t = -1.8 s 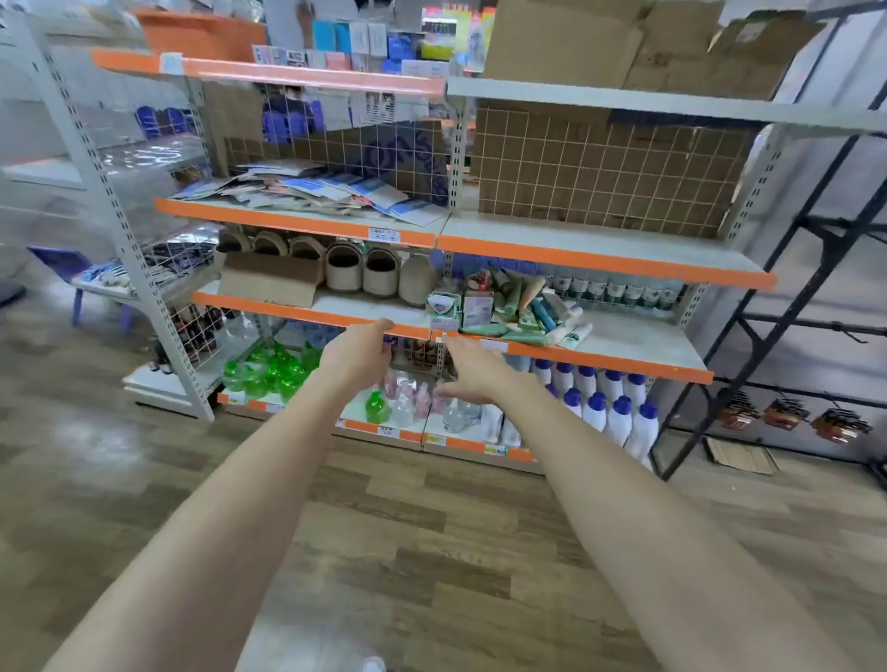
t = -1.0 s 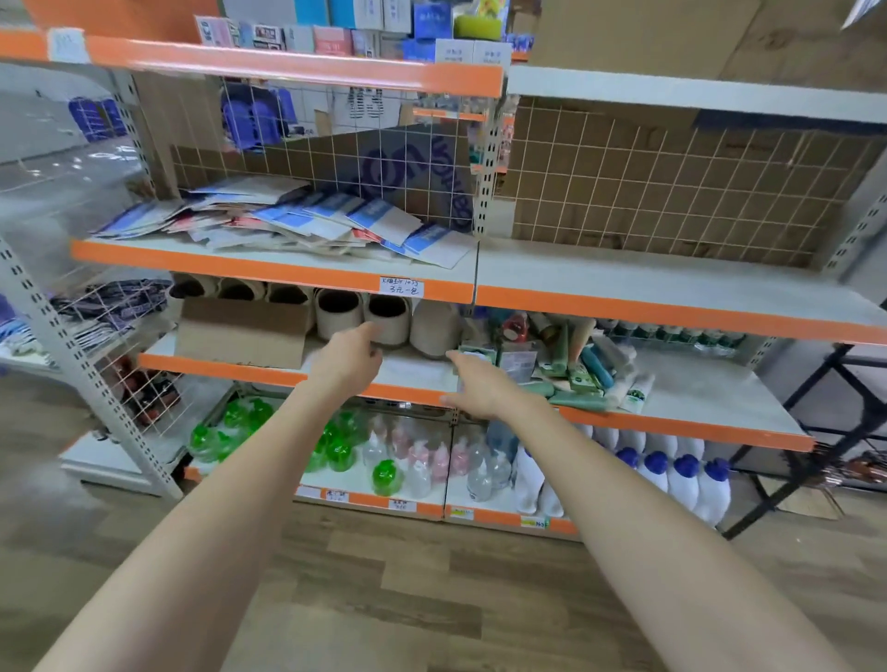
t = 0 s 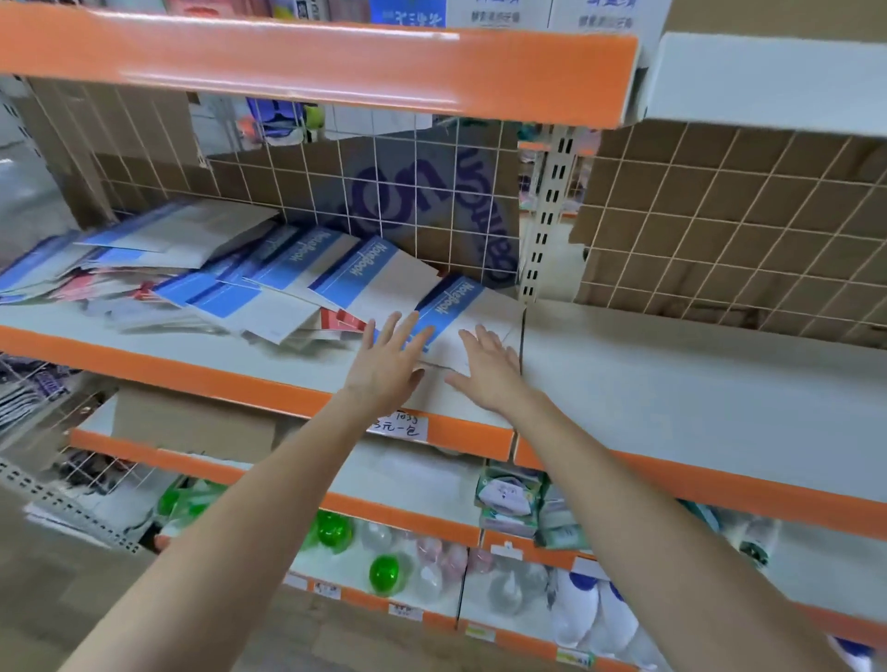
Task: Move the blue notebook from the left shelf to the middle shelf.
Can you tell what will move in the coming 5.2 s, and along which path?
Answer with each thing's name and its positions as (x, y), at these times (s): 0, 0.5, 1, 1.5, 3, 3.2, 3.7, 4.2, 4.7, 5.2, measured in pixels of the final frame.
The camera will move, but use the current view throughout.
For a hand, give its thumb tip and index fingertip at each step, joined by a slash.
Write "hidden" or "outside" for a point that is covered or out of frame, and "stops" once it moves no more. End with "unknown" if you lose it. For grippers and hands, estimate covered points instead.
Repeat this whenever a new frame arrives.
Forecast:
blue and white notebook: (467, 320) (465, 321) (474, 343) (537, 375) (622, 336) (621, 333) (617, 318) stops
blue and white notebook: (377, 281) (377, 281) (377, 281) (377, 281) (377, 281) (377, 281) (377, 281) (460, 329) (515, 327) (585, 347)
left hand: (422, 366)/(427, 321) (432, 355)/(435, 321) (420, 382)/(443, 364) (512, 407)/(524, 386) (557, 377)/(564, 360) (558, 377)/(564, 359) (438, 375)/(438, 315) (414, 361)/(423, 330) (426, 364)/(472, 333) (514, 387)/(571, 359)
right hand: (445, 371)/(463, 326) (449, 371)/(467, 336) (486, 392)/(486, 366) (563, 426)/(558, 399) (612, 387)/(610, 366) (613, 386)/(609, 366) (488, 371)/(509, 323) (423, 377)/(446, 339) (545, 354)/(502, 321) (613, 385)/(597, 355)

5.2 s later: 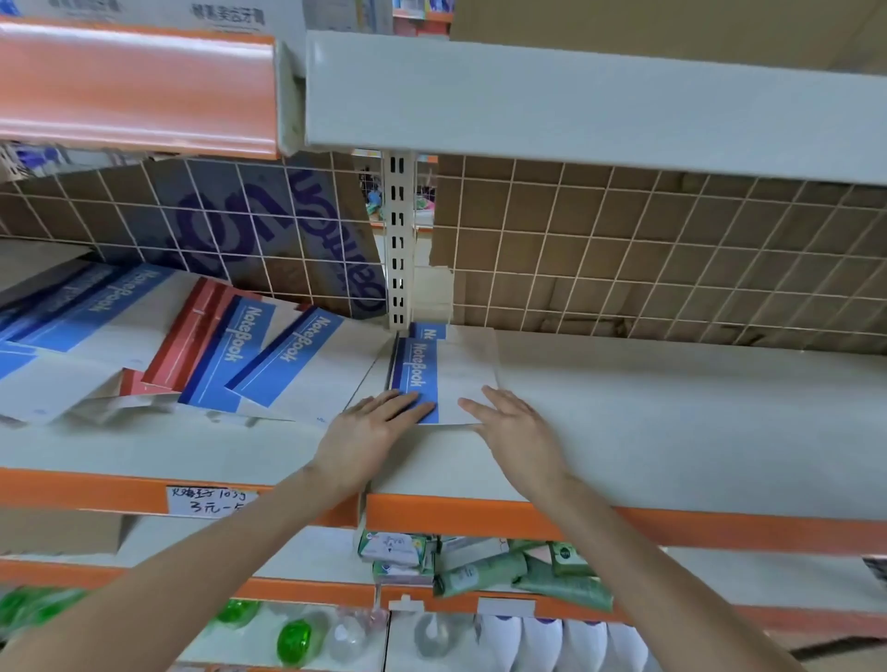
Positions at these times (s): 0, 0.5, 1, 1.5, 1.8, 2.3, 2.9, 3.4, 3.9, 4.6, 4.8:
blue and white notebook: (312, 363) (312, 363) (312, 363) (312, 363) (312, 363) (288, 370) (256, 400) (415, 381) (458, 373) (456, 369) (439, 384)
left hand: (368, 436)/(427, 397) (410, 428)/(415, 390) (412, 413)/(416, 383) (368, 419)/(363, 376) (302, 432)/(294, 361) (274, 418)/(278, 367) (201, 455)/(249, 416) (365, 413)/(408, 380) (426, 421)/(416, 382) (417, 411)/(413, 379) (372, 406)/(365, 363)
right hand: (475, 420)/(459, 387) (474, 428)/(479, 394) (476, 417)/(479, 387) (423, 408)/(429, 367) (317, 441)/(337, 376) (282, 422)/(314, 380) (283, 456)/(299, 408) (439, 427)/(443, 389) (472, 422)/(478, 391) (465, 415)/(482, 370) (402, 408)/(420, 350)

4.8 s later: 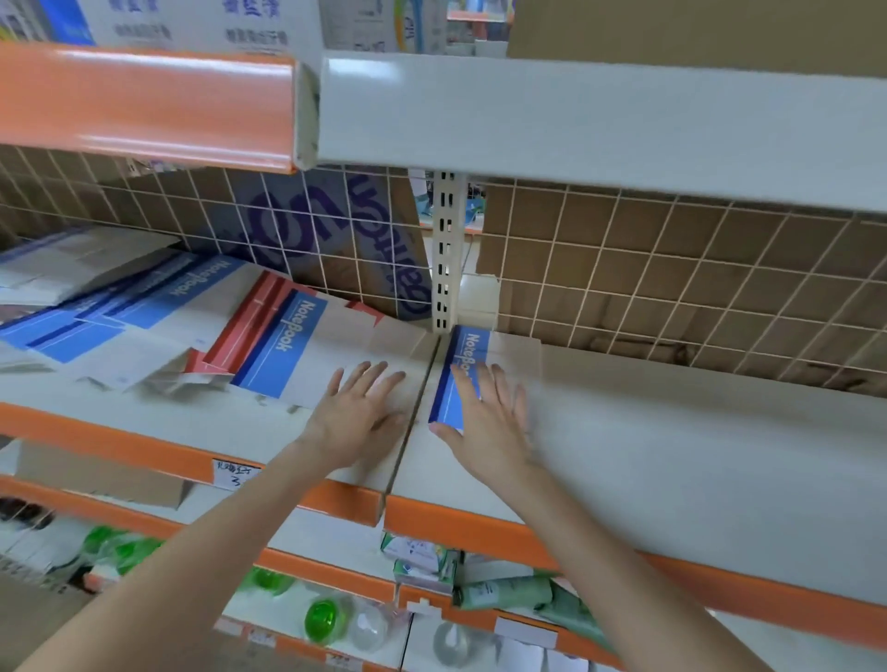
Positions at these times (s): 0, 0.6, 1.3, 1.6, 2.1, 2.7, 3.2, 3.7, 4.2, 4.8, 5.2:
blue and white notebook: (306, 349) (316, 351) (425, 373) (476, 397) (485, 391) (489, 384) stops
left hand: (401, 409)/(401, 366) (263, 391)/(287, 353) (362, 411)/(401, 385) (411, 442)/(462, 414) (445, 435)/(444, 389) (443, 422)/(445, 386) (435, 418)/(442, 389) (432, 418)/(439, 393) (435, 421)/(441, 392) (445, 421)/(449, 381) (444, 423)/(450, 384)
right hand: (430, 415)/(454, 358) (306, 407)/(327, 366) (475, 418)/(445, 368) (525, 457)/(497, 404) (494, 445)/(502, 406) (501, 437)/(521, 400) (518, 434)/(531, 402) (518, 433)/(532, 399) (518, 435)/(527, 400) (559, 387)/(546, 349) (518, 365)/(536, 341)

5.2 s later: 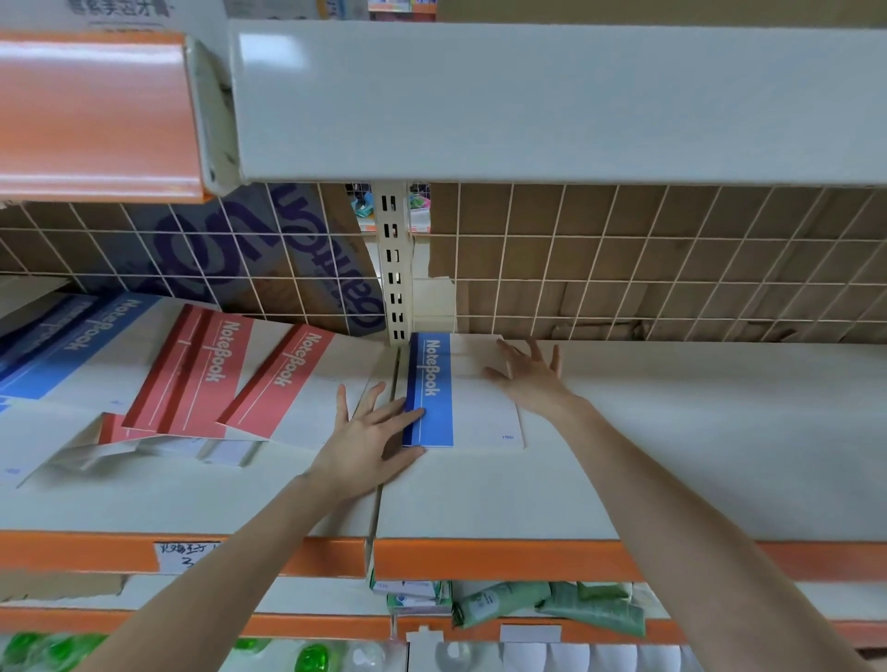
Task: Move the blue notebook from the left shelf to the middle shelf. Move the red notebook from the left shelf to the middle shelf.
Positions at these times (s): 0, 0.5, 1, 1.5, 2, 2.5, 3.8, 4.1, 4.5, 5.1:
red and white notebook: (305, 384) (305, 384) (305, 384) (305, 384) (305, 384) (305, 384) (298, 431) (286, 422) (391, 367) (683, 415)
left hand: (422, 443)/(421, 398) (423, 443)/(420, 400) (410, 444)/(411, 407) (395, 468)/(404, 447) (404, 443)/(415, 406) (265, 455)/(239, 356) (235, 469)/(277, 424) (215, 463)/(264, 412) (317, 432)/(356, 385) (648, 450)/(678, 405)
right hand: (487, 366)/(500, 338) (477, 369)/(492, 348) (496, 417)/(515, 371) (509, 439)/(505, 417) (498, 442)/(505, 411) (309, 481)/(330, 398) (268, 506)/(295, 445) (327, 493)/(279, 433) (455, 439)/(395, 377) (717, 466)/(694, 420)

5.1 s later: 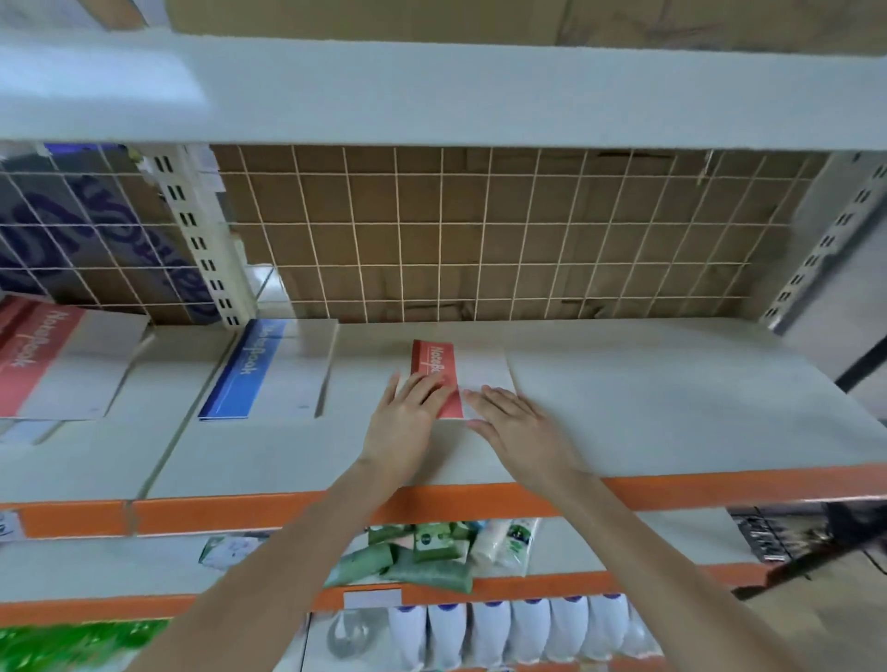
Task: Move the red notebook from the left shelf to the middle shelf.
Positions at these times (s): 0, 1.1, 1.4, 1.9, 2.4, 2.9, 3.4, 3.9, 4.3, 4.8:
red and white notebook: (58, 363) (58, 363) (58, 363) (58, 363) (58, 363) (58, 363) (73, 360) (81, 379) (153, 336) (441, 364)
left hand: (421, 411)/(450, 370) (429, 408)/(424, 379) (428, 407)/(425, 379) (428, 406)/(424, 380) (417, 398)/(414, 358) (125, 398)/(118, 364) (1, 407)/(14, 357) outside (26, 395)/(84, 362) (366, 413)/(416, 379)
right hand: (469, 420)/(464, 383) (479, 407)/(490, 373) (479, 406)/(490, 373) (481, 407)/(490, 373) (486, 392)/(500, 361) (218, 398)/(242, 342) (37, 424)/(83, 365) (84, 428)/(61, 379) (178, 390)/(137, 334) (482, 401)/(454, 351)

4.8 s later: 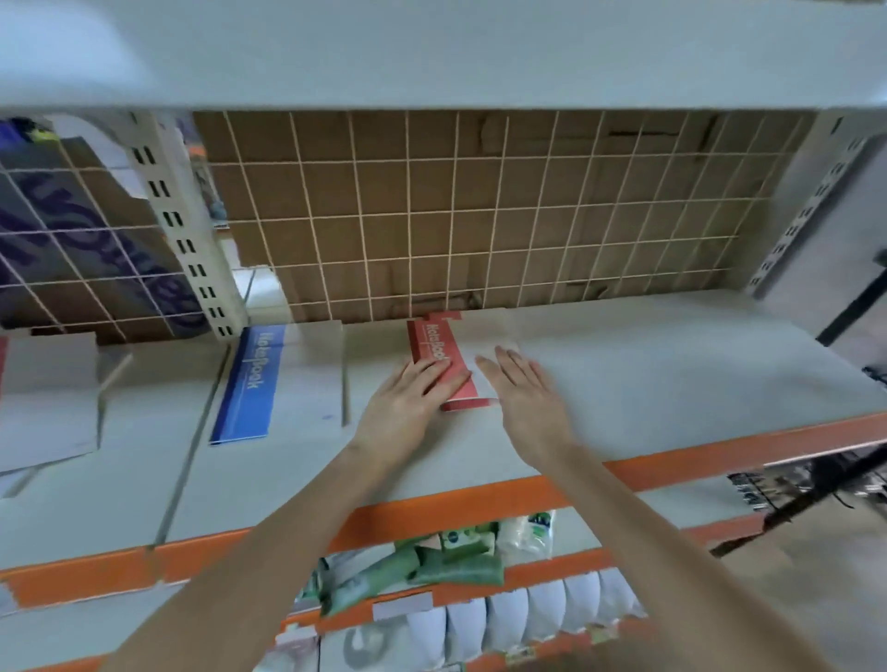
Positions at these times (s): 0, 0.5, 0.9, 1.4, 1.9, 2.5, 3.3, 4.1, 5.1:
red and white notebook: (466, 359) (484, 371) (482, 363) stops
red and white notebook: (39, 398) (39, 398) (39, 398) (39, 398) (39, 398) (39, 398) (39, 398) (39, 398) (90, 407)
left hand: (398, 419)/(449, 377) (489, 420)/(479, 385) (468, 419)/(462, 390) (465, 406)/(447, 378) (455, 406)/(450, 374) (458, 408)/(448, 379) (475, 396)/(445, 357) (10, 499)/outside outside
right hand: (515, 393)/(482, 344) (519, 418)/(499, 370) (530, 400)/(522, 358) (529, 396)/(527, 360) (536, 396)/(527, 365) (536, 395)/(527, 369) (521, 378)/(520, 343) (152, 452)/(148, 386) (117, 447)/(44, 404)

